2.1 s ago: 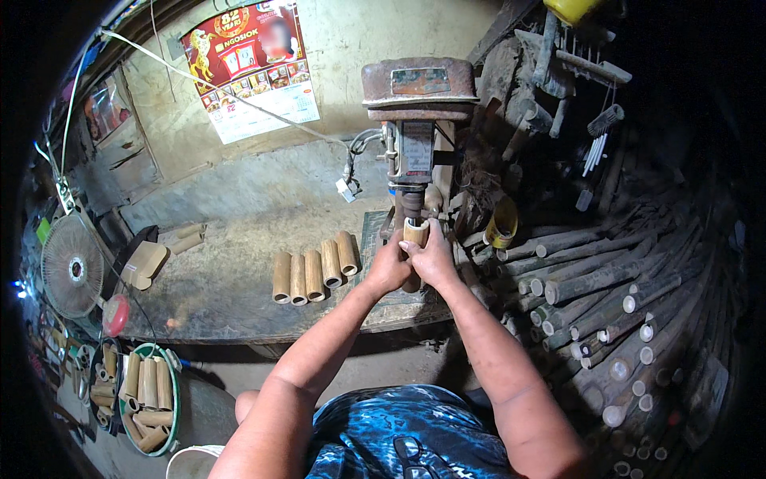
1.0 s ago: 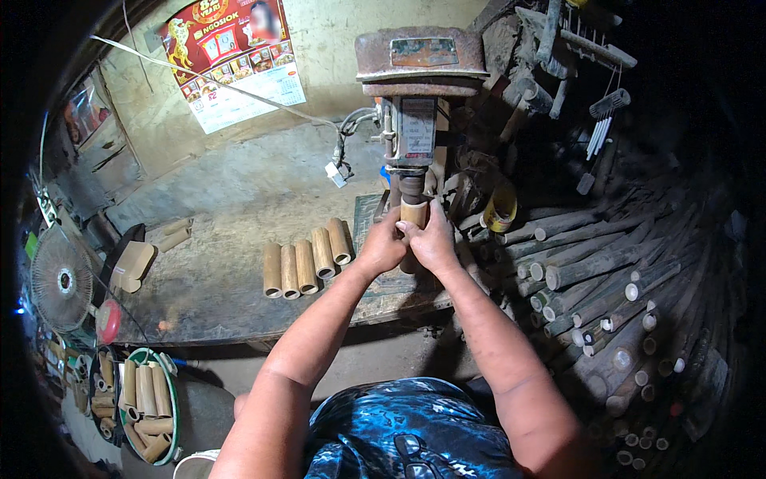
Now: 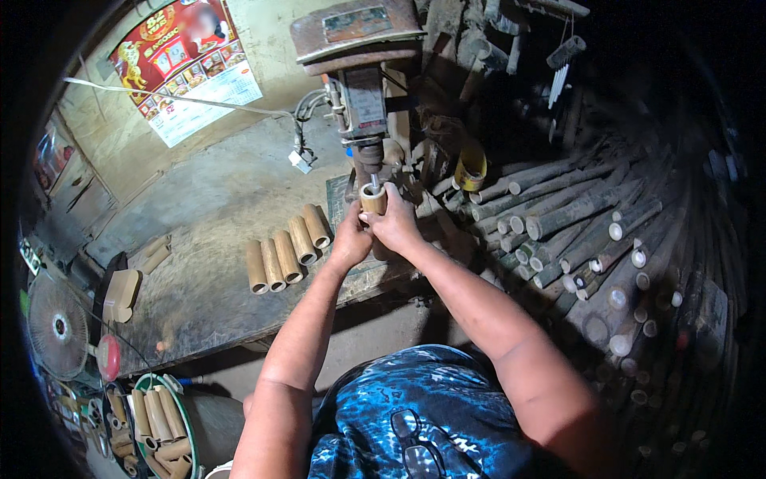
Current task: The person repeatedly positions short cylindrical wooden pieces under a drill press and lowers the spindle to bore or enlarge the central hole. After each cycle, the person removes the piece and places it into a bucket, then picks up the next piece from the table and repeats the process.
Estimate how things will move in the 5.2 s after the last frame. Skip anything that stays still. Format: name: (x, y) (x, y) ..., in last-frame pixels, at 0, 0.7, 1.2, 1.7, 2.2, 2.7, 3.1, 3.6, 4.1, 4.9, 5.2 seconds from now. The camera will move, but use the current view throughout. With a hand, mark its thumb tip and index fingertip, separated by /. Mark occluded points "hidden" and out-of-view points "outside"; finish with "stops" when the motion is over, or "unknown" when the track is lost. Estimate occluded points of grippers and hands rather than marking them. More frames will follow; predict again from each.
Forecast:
short hollow bamboo tube: (376, 213) (383, 218) (375, 215) (401, 269) (410, 280) (418, 263) (389, 248) (387, 223) (386, 210) (383, 221) (381, 218)
left hand: (372, 223)/(367, 198) (380, 229)/(376, 204) (375, 229)/(365, 204) (406, 285)/(394, 257) (417, 293)/(399, 268) (412, 294)/(390, 260) (395, 264)/(378, 239) (390, 238)/(373, 208) (390, 225)/(375, 194) (386, 235)/(370, 206) (382, 236)/(368, 208)
right hand: (362, 215)/(379, 194) (372, 220)/(384, 195) (361, 219)/(378, 201) (426, 246)/(408, 259) (428, 257)/(419, 269) (412, 261)/(418, 244) (376, 252)/(387, 233) (374, 227)/(385, 204) (374, 213)/(385, 190) (373, 225)/(384, 203) (370, 224)/(381, 202)

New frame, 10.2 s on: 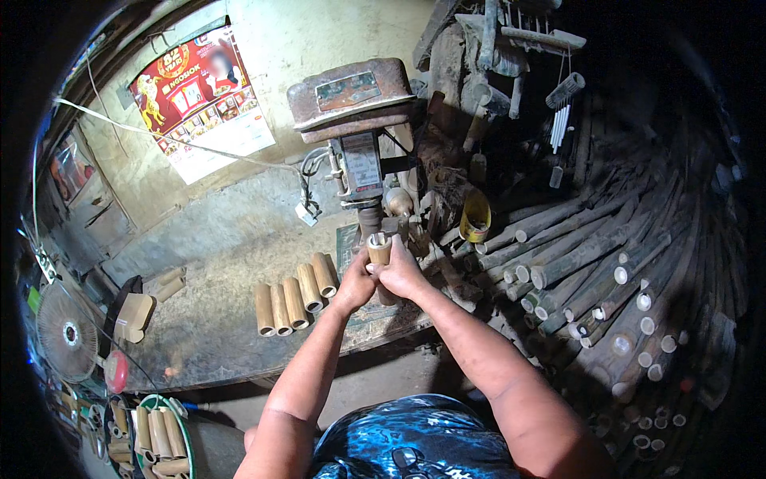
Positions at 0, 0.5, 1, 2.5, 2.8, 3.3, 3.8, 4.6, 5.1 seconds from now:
left hand: (382, 270)/(379, 246) (379, 282)/(378, 256) (374, 284)/(371, 262) (380, 280)/(378, 255) (376, 281)/(373, 255) (374, 282)/(368, 251) (373, 284)/(360, 256) (382, 270)/(379, 246) (372, 283)/(365, 258)

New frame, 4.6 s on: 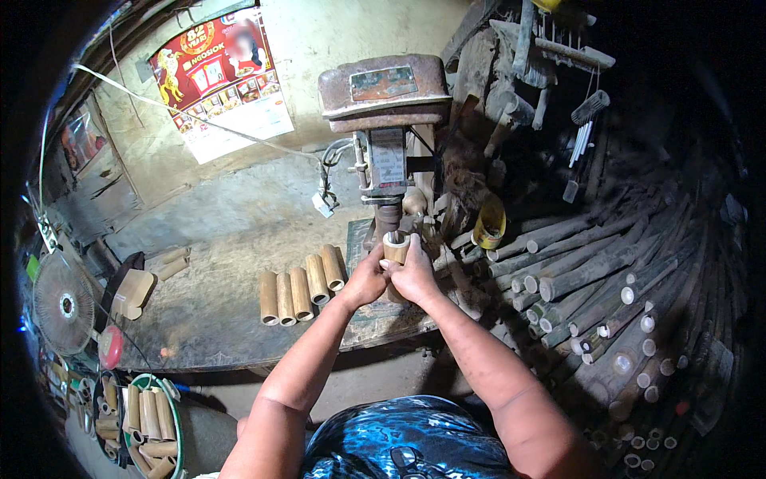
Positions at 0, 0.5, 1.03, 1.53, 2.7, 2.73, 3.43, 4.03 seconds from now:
short hollow bamboo tube: (395, 261) (385, 270) (386, 253) (394, 269) (412, 318) (414, 320) (446, 328) (406, 320)
left hand: (394, 269)/(393, 244) (383, 281)/(377, 255) (386, 259)/(380, 229) (391, 280)/(390, 250) (402, 327)/(394, 297) (400, 334)/(392, 304) (363, 394)/(361, 372) (402, 344)/(388, 304)
right hand: (383, 262)/(402, 242) (374, 272)/(392, 250) (371, 250)/(390, 234) (385, 271)/(401, 246) (402, 314)/(408, 292) (406, 320)/(411, 296) (440, 345)/(438, 313) (406, 324)/(406, 300)

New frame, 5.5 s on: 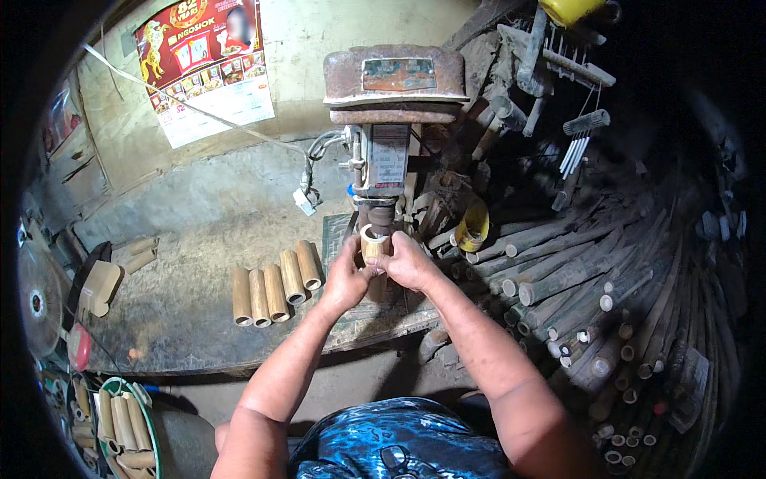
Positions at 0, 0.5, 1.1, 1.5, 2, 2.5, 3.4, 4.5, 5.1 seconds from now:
short hollow bamboo tube: (376, 256) (385, 272) (384, 305) (402, 331) (397, 348) (397, 353) (379, 271) (374, 258) (395, 332)
left hand: (377, 273)/(361, 240) (385, 283)/(373, 247) (383, 313)/(377, 286) (391, 361)/(383, 325) (396, 370)/(393, 344) (403, 371)/(379, 351) (386, 299)/(368, 274) (382, 285)/(362, 254) (363, 353)/(357, 332)
right hand: (369, 267)/(371, 249) (376, 275)/(387, 250) (374, 305)/(380, 286) (404, 347)/(398, 314) (393, 373)/(385, 334) (406, 371)/(389, 339) (365, 279)/(374, 253) (366, 271)/(362, 248) (403, 308)/(402, 302)

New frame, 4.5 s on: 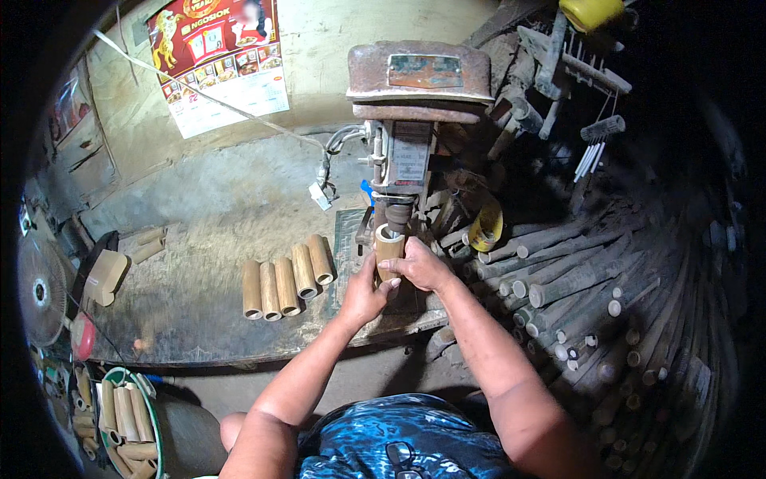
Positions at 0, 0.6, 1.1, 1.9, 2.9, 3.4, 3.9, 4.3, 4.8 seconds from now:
short hollow bamboo tube: (389, 255) (406, 329) (446, 326) (411, 323) (394, 278) (393, 280) (392, 272) (387, 265) (397, 270)
left hand: (395, 283)/(377, 250) (374, 350)/(367, 329) (342, 381)/(339, 366) (424, 335)/(408, 317) (392, 288)/(392, 265) (390, 292)/(387, 264) (390, 283)/(391, 257) (389, 271)/(381, 246) (394, 269)/(396, 245)
right hand: (380, 268)/(377, 244) (416, 306)/(414, 299) (458, 326)/(439, 323) (429, 329)/(417, 338) (382, 281)/(399, 257) (381, 282)/(395, 260) (381, 275)/(394, 253) (374, 264)/(390, 247) (385, 266)/(404, 243)

